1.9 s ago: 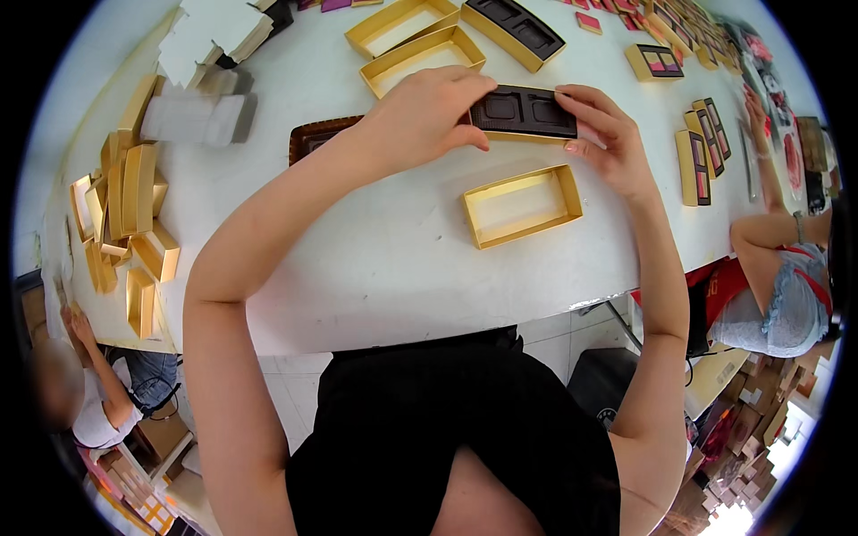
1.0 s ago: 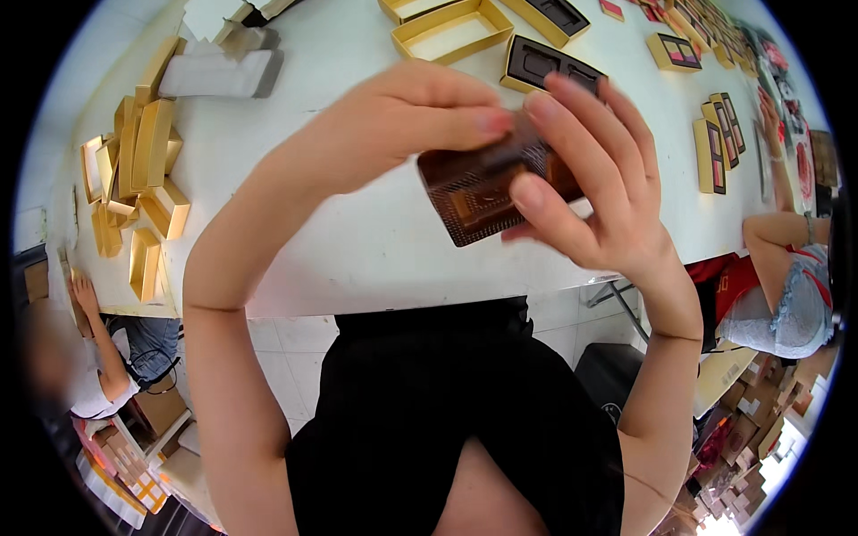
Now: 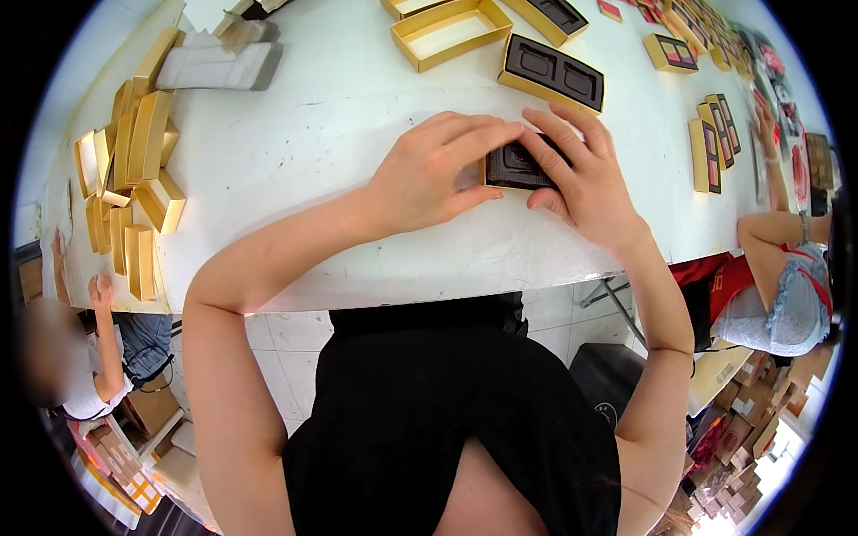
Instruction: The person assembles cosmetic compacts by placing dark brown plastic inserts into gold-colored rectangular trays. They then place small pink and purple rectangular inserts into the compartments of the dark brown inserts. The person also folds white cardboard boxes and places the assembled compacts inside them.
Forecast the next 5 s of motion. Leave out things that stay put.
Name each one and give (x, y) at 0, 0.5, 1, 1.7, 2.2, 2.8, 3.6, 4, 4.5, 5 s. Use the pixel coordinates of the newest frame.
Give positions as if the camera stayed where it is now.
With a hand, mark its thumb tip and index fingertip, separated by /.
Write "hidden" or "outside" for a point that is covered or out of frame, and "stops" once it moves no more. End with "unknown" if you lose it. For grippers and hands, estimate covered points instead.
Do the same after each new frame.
gold tray with dark brown insert: (551, 75) (551, 75) (612, 44) (618, 46) stops
gold rectangular tray: (534, 165) (547, 150) (596, 85) hidden hidden (600, 71) stops
dark brown plastic insert: (534, 159) (548, 147) (602, 81) hidden hidden (606, 70) stops
gold rectangular tray: (418, 4) (418, 4) (418, 4) (418, 4) (418, 4) outside (440, 67) (448, 59) (452, 65) (456, 64)
dark brown plastic insert: hidden hidden hidden outside outside outside (459, 51) (443, 49) (448, 56) (453, 57)
stack of flat white cardboard box blanks: (221, 11) (221, 11) (221, 11) outside outside (235, 2) stops
left hand: (492, 196)/(515, 133) (365, 129)/(339, 92) (233, 100)/(224, 46) (296, 10)/outside (300, 7)/outside outside (402, 103)/(401, 29) (411, 90)/(421, 39) (401, 89)/(417, 45) (400, 98)/(420, 55)
right hand: (522, 209)/(525, 131) (537, 175)/(554, 116) (581, 92)/(598, 40) outside outside outside (495, 79)/(464, 31) (473, 75)/(432, 39) (509, 72)/(482, 53) (504, 90)/(479, 51)

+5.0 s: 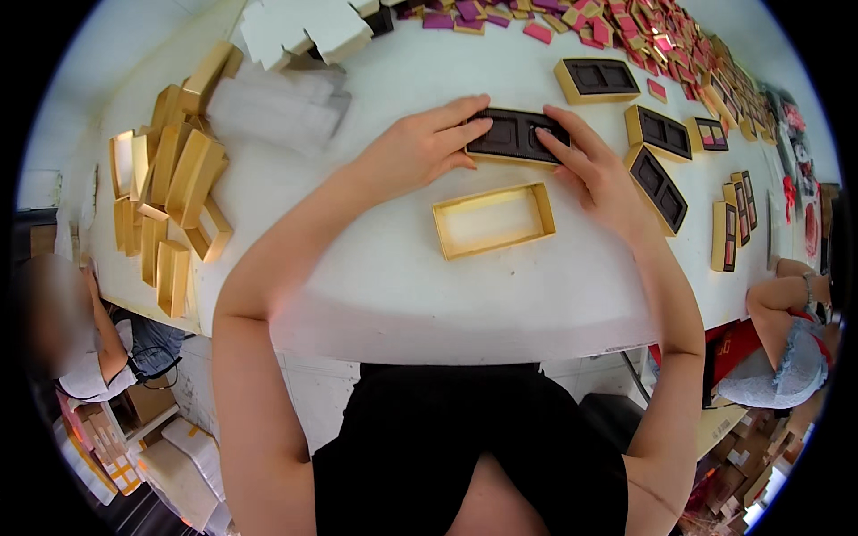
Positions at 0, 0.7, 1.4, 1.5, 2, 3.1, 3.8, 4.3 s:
gold rectangular tray: (517, 141) (561, 127) stops
dark brown plastic insert: (517, 135) (564, 121) stops
dark brown plastic insert: hidden hidden outside outside (522, 197) (499, 205) (502, 207) (497, 202)
left hand: (459, 164)/(484, 125) (444, 260)/(473, 201) (472, 245)/(491, 199) (459, 241)/(471, 184) (477, 245)/(486, 171) (483, 242)/(481, 167) (476, 241)/(461, 199) (468, 238)/(454, 210)
right hand: (556, 169)/(540, 129) (565, 81)/(544, 50) outside outside (587, 203)/(604, 164) (509, 234)/(496, 172) (555, 248)/(528, 197) (536, 250)/(527, 202)

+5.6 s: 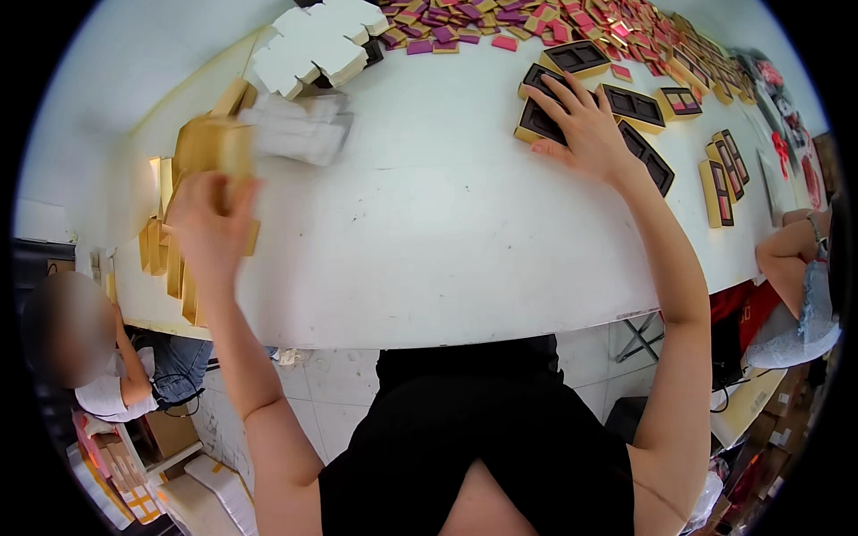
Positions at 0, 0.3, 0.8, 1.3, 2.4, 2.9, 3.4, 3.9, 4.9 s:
gold rectangular tray: (550, 88) (553, 85) (562, 101) (562, 101) (562, 101) (562, 101) (562, 101) (562, 101) (562, 85)
gold rectangular tray: (550, 126) (558, 124) (572, 140) (572, 140) (572, 140) (572, 140) (572, 140) (572, 140) (569, 125)
dark brown plastic insert: (551, 121) (560, 120) (575, 134) (575, 134) (575, 134) (575, 134) (575, 134) (575, 134) (570, 121)
gold rectangular tray: (233, 154) (479, 205) (461, 205) (502, 221) (499, 221) (508, 203) stops
gold rectangular tray: (198, 154) (489, 259) (474, 258) (530, 283) (518, 273) (510, 262) stops
gold rectangular tray: hidden hidden (215, 116) (476, 176) (492, 158) stops
gold rectangular tray: hidden hidden hidden hidden (190, 76) (394, 184) (389, 168) stops
gold rectangular tray: hidden hidden hidden hidden (198, 138) (413, 234) (408, 212) stops
gold rectangular tray: hidden hidden hidden hidden hidden (288, 248) (382, 323) (403, 272) (403, 272)
left hand: (253, 187)/(223, 185) (481, 297)/(478, 252) (207, 118)/(197, 114) (429, 223)/(450, 216) (181, 88)/(183, 100) (364, 236)/(355, 212) (402, 354)/(393, 316) (455, 281)/(431, 187) (471, 312)/(510, 242)
right hand: (531, 144)/(530, 89) (543, 147)/(538, 89) (504, 231)/(483, 147) (542, 244)/(531, 223) (561, 252)/(550, 221) (504, 234)/(486, 185) (520, 239)/(496, 191) (525, 246)/(504, 172) (533, 122)/(530, 76)

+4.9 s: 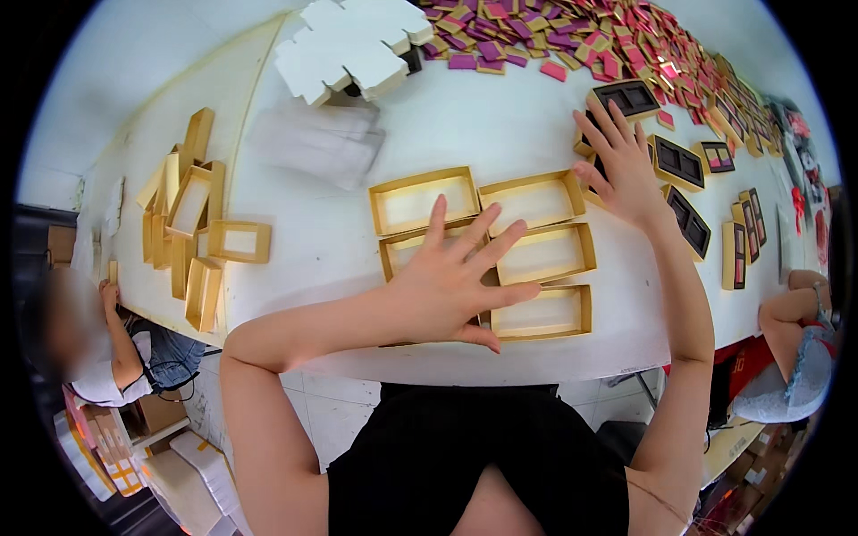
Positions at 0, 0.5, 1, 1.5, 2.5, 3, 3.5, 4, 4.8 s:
gold rectangular tray: (610, 131) (616, 147) stops
dark brown plastic insert: (611, 127) (618, 145) stops
stack of flat white cardboard box blanks: (353, 47) (341, 37) (274, 61) (274, 81) stops
stack of dark brown plastic inserts: hidden outside outside (340, 3) (519, 187) (433, 157) (435, 97) (444, 101) (444, 101)
dark brown plastic insert: hidden hidden hidden hidden (579, 190) (551, 170) (525, 200) (526, 200) (520, 196)
left hand: (486, 354)/(536, 293) (376, 68)/(381, 29) (296, 84)/(292, 68) (323, 27)/outside (552, 218)/(483, 79) (436, 132)/(447, 108) (451, 62)/(456, 60) (492, 230)/(497, 172) (481, 219)/(500, 172)
right hand: (573, 164)/(577, 114) (548, 145)/(547, 88) (530, 98)/(515, 43) (638, 180)/(631, 127) (552, 193)/(558, 126) (549, 197)/(539, 134) (538, 222)/(502, 171) (534, 222)/(503, 174) (572, 222)/(551, 198)

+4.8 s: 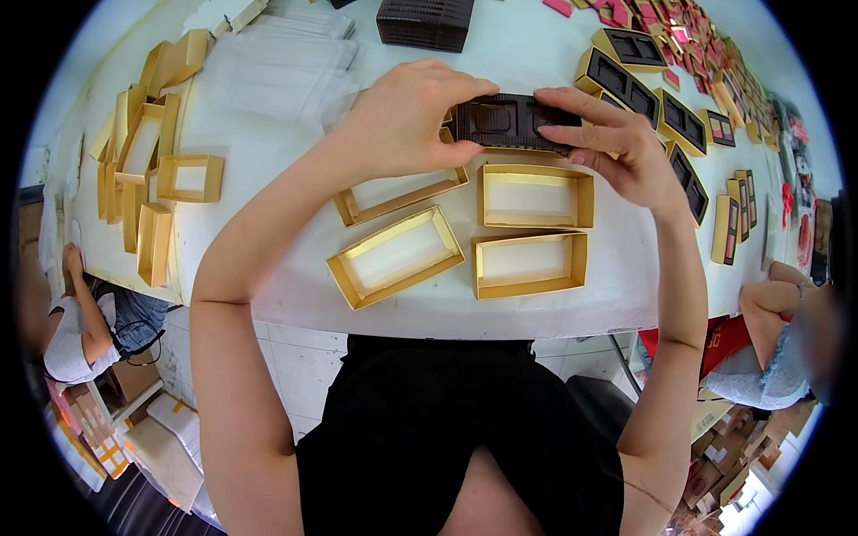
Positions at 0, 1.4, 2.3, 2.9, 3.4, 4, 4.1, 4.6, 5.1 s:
stack of dark brown plastic inserts: (425, 20) (425, 20) (475, 4) (390, 62) (414, 229) (411, 217) (404, 219) stops
dark brown plastic insert: hidden hidden (538, 9) (653, 97) (535, 196) (529, 201) (527, 202) (525, 200) (528, 186)
left hand: (465, 147)/(491, 95) outside (533, 12)/outside (376, 23)/outside (394, 217)/(447, 166) (383, 202)/(443, 152) (379, 209)/(450, 153) (367, 201)/(453, 155) (366, 213)/(449, 157)
right hand: (569, 160)/(549, 130) (584, 143)/(546, 122) (499, 31)/outside (633, 154)/(642, 77) (534, 225)/(510, 195) (550, 224)/(517, 198) (556, 229)/(522, 196) (534, 225)/(508, 187) (591, 203)/(577, 193)

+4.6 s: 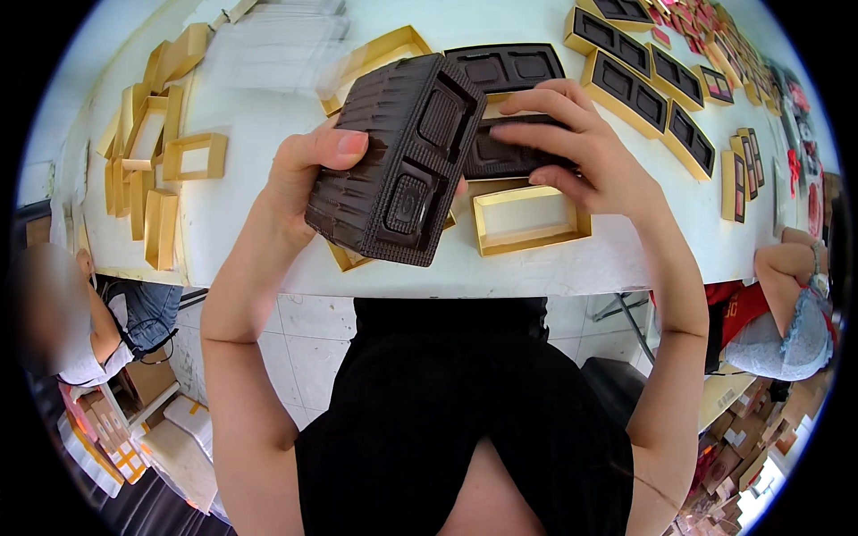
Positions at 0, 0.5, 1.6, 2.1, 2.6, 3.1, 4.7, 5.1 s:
gold rectangular tray: (523, 157) (524, 148) (520, 133) stops
gold rectangular tray: (531, 218) (531, 218) (531, 218) (531, 218) (531, 218) (531, 218) (544, 195) (537, 193)
stack of dark brown plastic inserts: (395, 159) (398, 167) (397, 165) (399, 130) (454, 109) hidden hidden hidden
dark brown plastic insert: (520, 147) (525, 137) (519, 125) stops
dark brown plastic insert: hidden hidden hidden hidden (523, 115) (531, 221) (543, 189) (538, 189)
left hand: (356, 135)/(443, 106) (356, 148)/(441, 110) (354, 148)/(419, 105) (374, 121)/(418, 92) (492, 136)/(427, 13) outside (499, 218)/(500, 162) (492, 214)/(495, 176)
right hand: (533, 176)/(501, 134) (590, 153)/(573, 142) (569, 157)/(563, 142) (510, 187)/(485, 125) (504, 160)/(509, 97) (568, 252)/(545, 191) (537, 210)/(514, 205) (536, 252)/(548, 169)

